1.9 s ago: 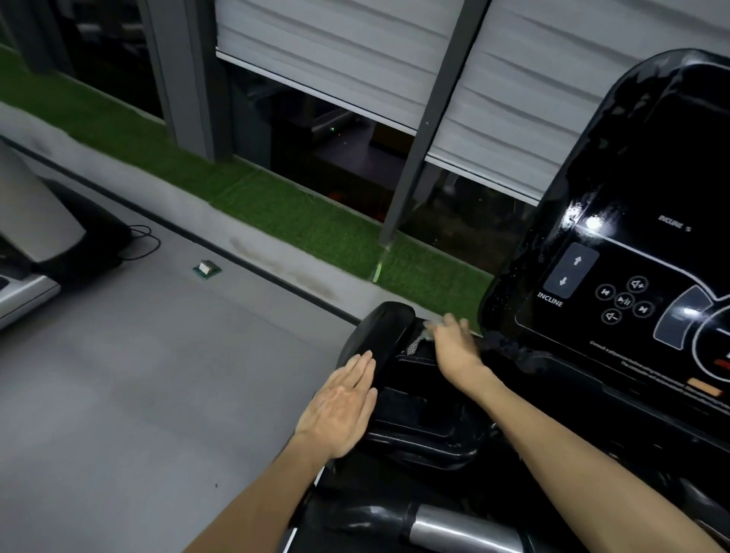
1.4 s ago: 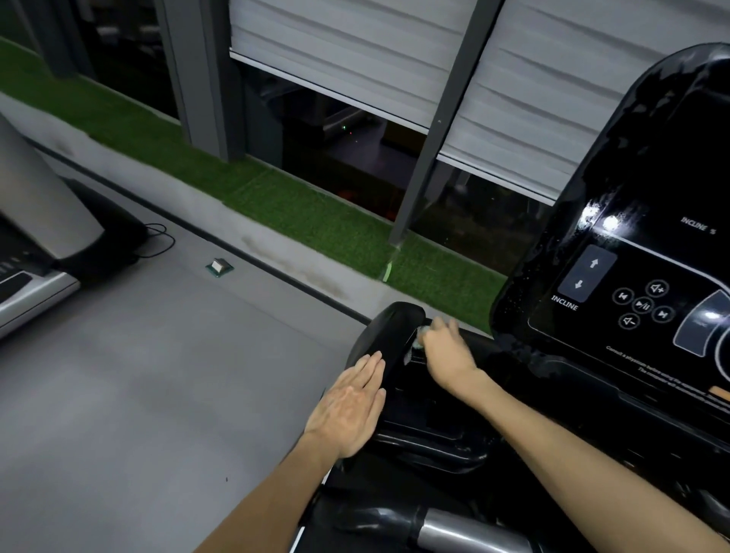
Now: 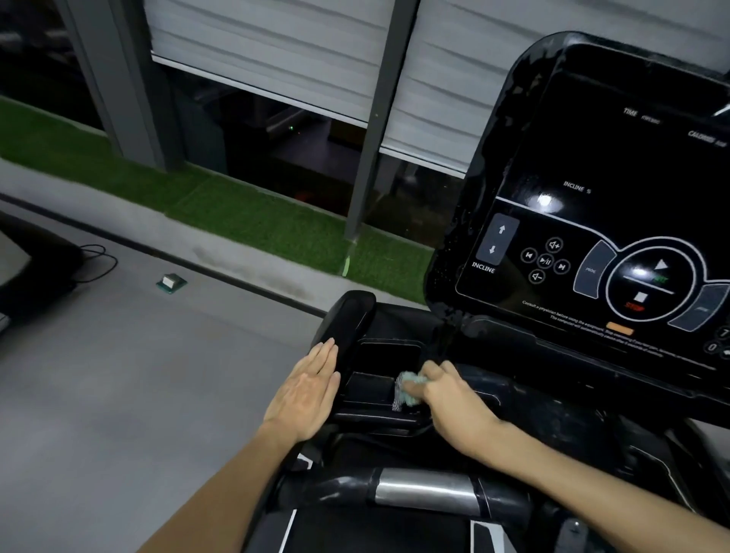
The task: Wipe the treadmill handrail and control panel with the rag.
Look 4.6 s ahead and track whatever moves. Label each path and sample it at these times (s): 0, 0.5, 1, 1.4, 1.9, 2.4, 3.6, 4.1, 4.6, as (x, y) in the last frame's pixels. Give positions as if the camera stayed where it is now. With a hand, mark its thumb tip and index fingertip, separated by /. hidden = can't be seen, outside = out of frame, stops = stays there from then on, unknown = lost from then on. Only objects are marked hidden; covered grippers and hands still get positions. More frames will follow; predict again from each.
green cleaning rag: (407, 388) (343, 418) (432, 378) (499, 387) (496, 396) (508, 392) (454, 377) (467, 380) (417, 391)
left hand: (336, 373)/(334, 338) (339, 373)/(333, 341) (341, 374)/(333, 339) (340, 375)/(332, 340) (472, 238)/(451, 195) (473, 225)/(451, 186) (522, 174)/(523, 122) stops
right hand: (440, 394)/(399, 379) (367, 411)/(346, 409) (463, 386)/(425, 361) (546, 439)/(505, 398) (536, 412)/(489, 387) (536, 418)/(504, 388) (480, 387)/(453, 368) (503, 393)/(465, 370) (449, 396)/(414, 380)

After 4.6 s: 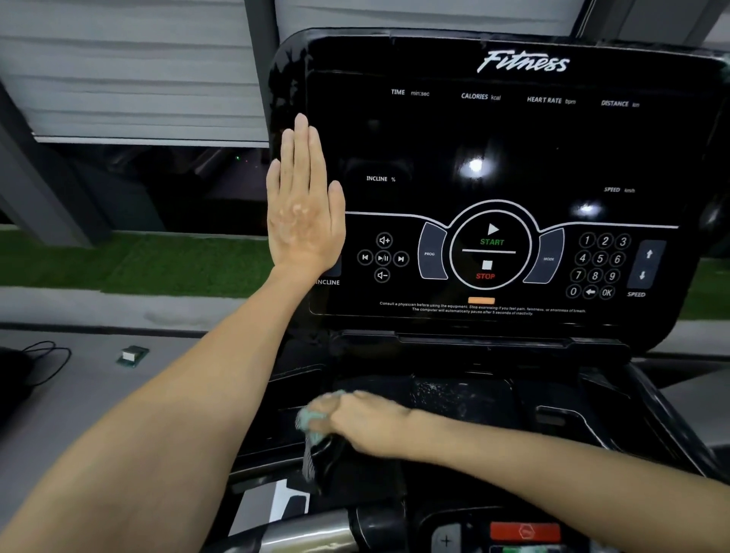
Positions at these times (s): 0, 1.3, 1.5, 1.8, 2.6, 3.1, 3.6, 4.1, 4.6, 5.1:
green cleaning rag: (309, 423) (426, 425) (422, 395) (432, 391) (467, 392) (475, 443) (482, 398) (443, 398) (418, 389) (511, 447)
right hand: (343, 418)/(307, 411) (458, 420)/(420, 410) (461, 396)/(419, 385) (474, 391)/(430, 379) (502, 395)/(464, 378) (509, 437)/(471, 429) (523, 405)/(477, 385) (485, 403)/(440, 385) (453, 398)/(425, 381) (538, 432)/(501, 439)

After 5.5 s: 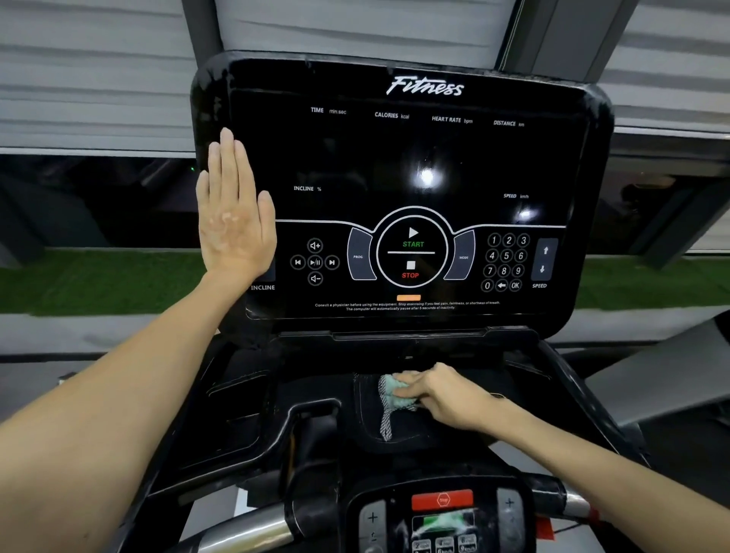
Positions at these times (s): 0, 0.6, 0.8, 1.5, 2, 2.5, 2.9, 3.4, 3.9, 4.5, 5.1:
green cleaning rag: (392, 396) (459, 295) (461, 291) (458, 273) (441, 297) (432, 320) (448, 262) (477, 299) (451, 295) (444, 308) (430, 344)
left hand: (258, 192)/(230, 144) (457, 295)/(461, 271) (454, 293)/(468, 268) (447, 213)/(441, 214) (453, 212)/(469, 189) (434, 226)/(450, 224) (415, 178)/(433, 146) (471, 270)/(431, 196) (452, 284)/(460, 240) (393, 281)/(400, 272) (388, 315)/(400, 302)
right hand: (427, 392)/(391, 386) (463, 284)/(443, 270) (485, 260)/(458, 263) (494, 247)/(469, 260) (485, 209)/(438, 217) (459, 262)/(470, 278) (482, 195)/(470, 206) (458, 214)/(477, 200) (480, 277)/(472, 225) (470, 290)/(476, 288) (440, 352)/(434, 322)

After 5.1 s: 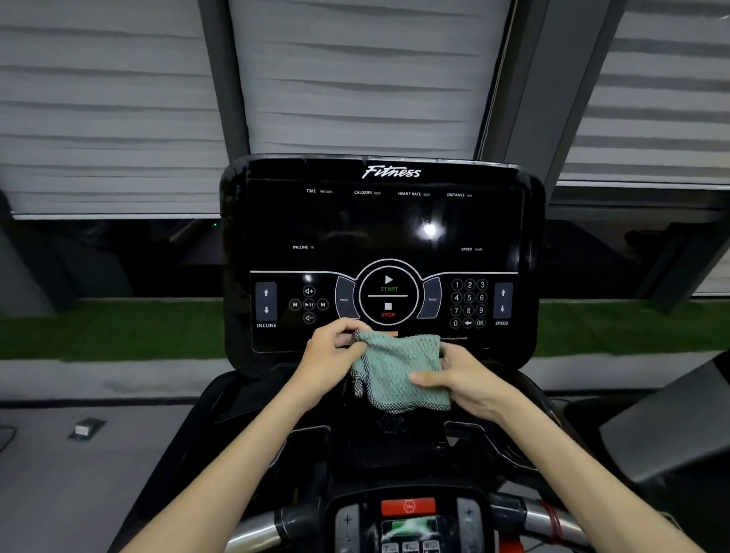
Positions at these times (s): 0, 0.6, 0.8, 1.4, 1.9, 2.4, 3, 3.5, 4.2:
green cleaning rag: (399, 371) (397, 395) (406, 401) (379, 432) (353, 409) (370, 457) (407, 410) (431, 448) (468, 379)
left hand: (365, 346)/(374, 335) (391, 365)/(404, 366) (355, 398)/(365, 392) (342, 438)/(340, 397) (337, 432)/(339, 398) (341, 432)/(340, 398) (340, 433)/(340, 398) (339, 431)/(340, 397) (460, 369)/(459, 356)
right hand: (407, 377)/(405, 353) (393, 375)/(379, 371) (413, 398)/(399, 398) (389, 444)/(375, 426) (372, 403)/(358, 391) (383, 462)/(369, 460) (428, 405)/(408, 400) (451, 443)/(426, 452) (479, 377)/(458, 355)

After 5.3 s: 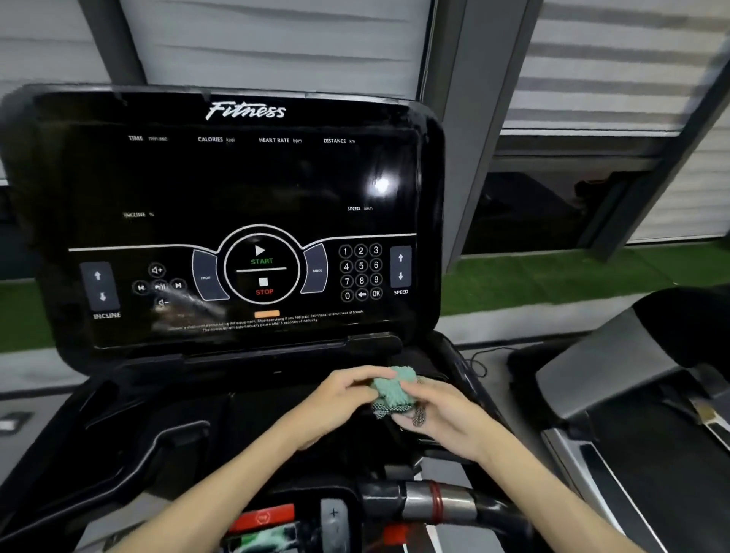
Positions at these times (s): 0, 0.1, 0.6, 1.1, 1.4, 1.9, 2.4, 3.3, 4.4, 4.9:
green cleaning rag: (396, 391) (400, 392) (365, 388) (343, 395) (384, 393) (361, 394) (427, 434) (456, 437) (480, 437) (466, 433)
left hand: (376, 391)/(400, 376) (374, 400)/(390, 378) (350, 427)/(342, 385) (338, 347)/(344, 309) (339, 354)/(352, 317) (339, 353)/(357, 320) (339, 352)/(353, 320) (336, 354)/(352, 320) (340, 356)/(358, 320) (449, 209)/(450, 179)
right hand: (398, 387)/(386, 383) (403, 392)/(402, 382) (378, 409)/(368, 384) (358, 411)/(337, 382) (400, 407)/(377, 389) (378, 401)/(356, 389) (448, 444)/(416, 430) (476, 454)/(442, 432) (504, 452)/(466, 433) (478, 442)/(448, 415)

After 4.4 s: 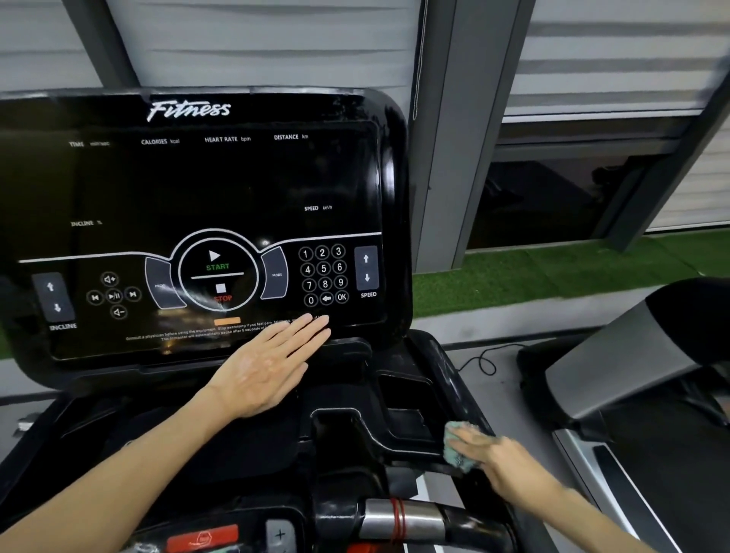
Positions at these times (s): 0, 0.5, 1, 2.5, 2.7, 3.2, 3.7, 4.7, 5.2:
green cleaning rag: (459, 446) (445, 441) (451, 445) hidden hidden hidden (410, 374) (439, 360) (416, 335)
left hand: (304, 363)/(324, 324) (416, 204)/(418, 172) (414, 193)/(408, 144) (414, 195)/(412, 143) stops
right hand: (484, 462)/(444, 441) (458, 450)/(427, 422) (474, 459)/(439, 432) (395, 354)/(386, 345) (392, 349)/(388, 344) (402, 349)/(391, 339) (436, 392)/(410, 367) (452, 369)/(444, 357) (432, 342)/(422, 335)

